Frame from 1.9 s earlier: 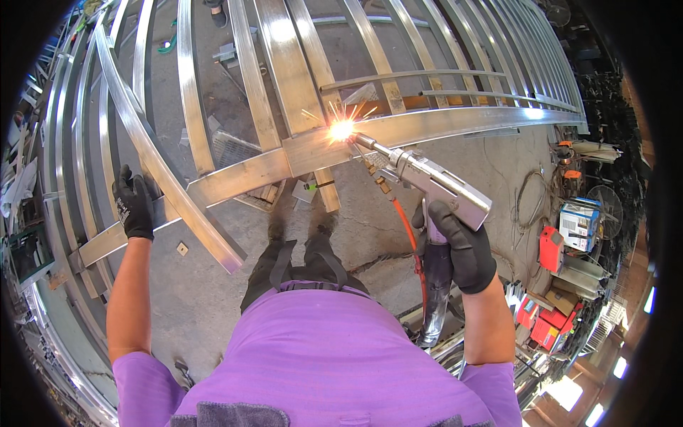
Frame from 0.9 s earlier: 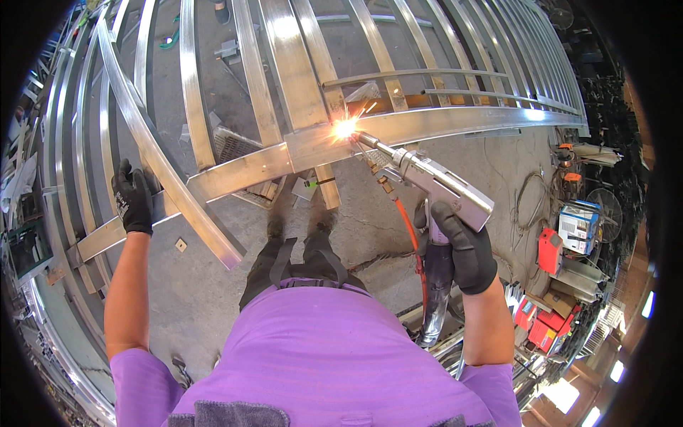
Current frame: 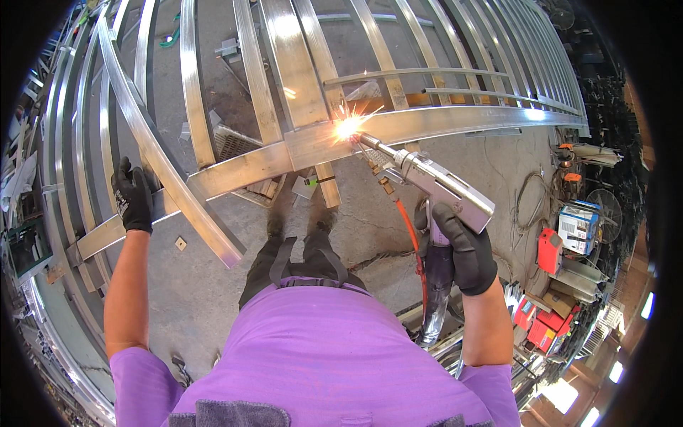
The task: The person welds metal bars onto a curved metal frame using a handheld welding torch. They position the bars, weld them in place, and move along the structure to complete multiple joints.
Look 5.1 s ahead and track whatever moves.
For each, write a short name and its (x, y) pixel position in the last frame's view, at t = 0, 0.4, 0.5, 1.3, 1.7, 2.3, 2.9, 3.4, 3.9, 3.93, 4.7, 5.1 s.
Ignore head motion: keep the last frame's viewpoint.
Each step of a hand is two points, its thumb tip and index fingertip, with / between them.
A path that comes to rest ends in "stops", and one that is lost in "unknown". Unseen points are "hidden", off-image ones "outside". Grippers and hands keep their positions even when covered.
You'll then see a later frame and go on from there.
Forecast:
right hand: (440, 208)/(428, 209) (441, 208)/(428, 210) (441, 208)/(428, 210) (440, 211)/(428, 213) (440, 215)/(429, 215) (438, 216)/(427, 223) (437, 216)/(427, 213) (438, 215)/(427, 221) stops

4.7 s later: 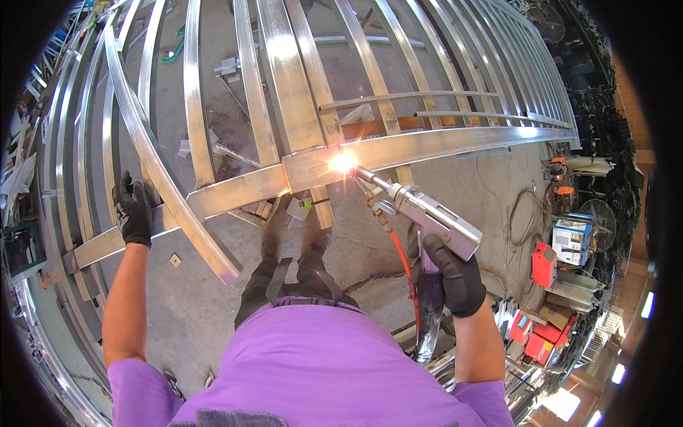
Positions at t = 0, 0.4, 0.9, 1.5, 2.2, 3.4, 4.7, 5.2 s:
silver handheld laser welding torch: (425, 213) (425, 214) (426, 216) (426, 214) (438, 218) (431, 201) stops
left hand: (134, 183)/(126, 173) (133, 183)/(126, 172) (134, 182)/(126, 172) (133, 182)/(125, 171) (251, 244)/(252, 220) (385, 190)/(401, 212) (385, 192)/(398, 205) (384, 191)/(400, 203)
right hand: (429, 237)/(419, 238) (430, 238)/(420, 241) (430, 239)/(419, 241) (429, 241)/(420, 236) (440, 251)/(430, 243) (435, 231)/(428, 231) (434, 231)/(426, 230) (433, 234)/(425, 224)

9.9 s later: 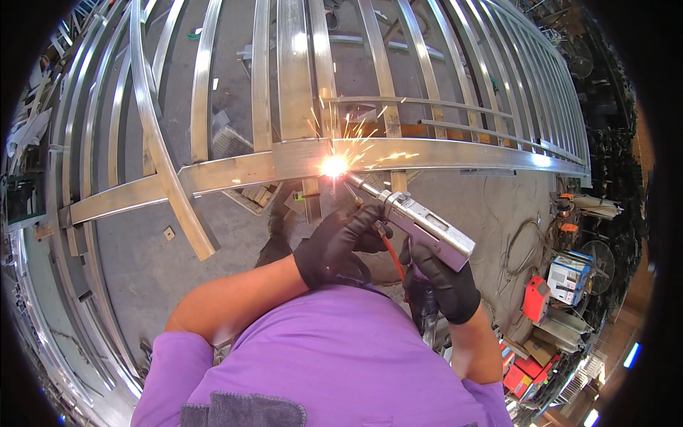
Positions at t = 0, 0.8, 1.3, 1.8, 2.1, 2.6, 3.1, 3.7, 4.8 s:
silver handheld laser welding torch: (419, 221) (419, 221) (418, 221) (419, 223) (420, 224) (440, 224) (447, 229) (436, 245) (471, 257)
left hand: (371, 204)/(387, 218) (373, 205)/(384, 217) (373, 205)/(386, 220) (371, 205)/(386, 220) (372, 206)/(386, 225) (373, 257)/(377, 241) (267, 212)/(275, 199) (256, 210)/(259, 194) (276, 170)/(272, 162)
right hand: (415, 251)/(409, 243) (415, 249)/(409, 246) (414, 252)/(410, 241) (415, 253)/(410, 244) (415, 254)/(410, 247) (443, 261)/(434, 256) (445, 265)/(436, 258) (422, 287)/(422, 265) (461, 296)/(454, 274)

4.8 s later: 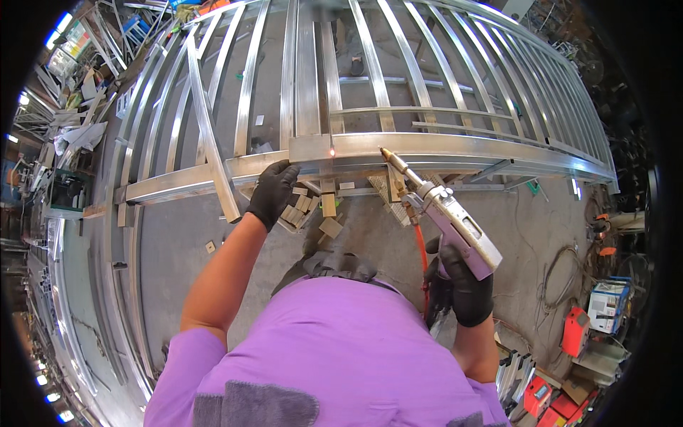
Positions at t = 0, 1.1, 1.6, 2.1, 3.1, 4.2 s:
silver handheld laser welding torch: (448, 215) (516, 174) (482, 189) (412, 210) (382, 219) (381, 219)
left hand: (295, 166)/(295, 164) (195, 171)/(191, 164) (192, 155)/(190, 154) (188, 151)/(187, 157) stops
right hand: (442, 251)/(438, 237) (517, 220)/(499, 212) (462, 243)/(456, 226) (401, 239)/(394, 238) (372, 247)/(372, 243) (370, 248)/(371, 241)

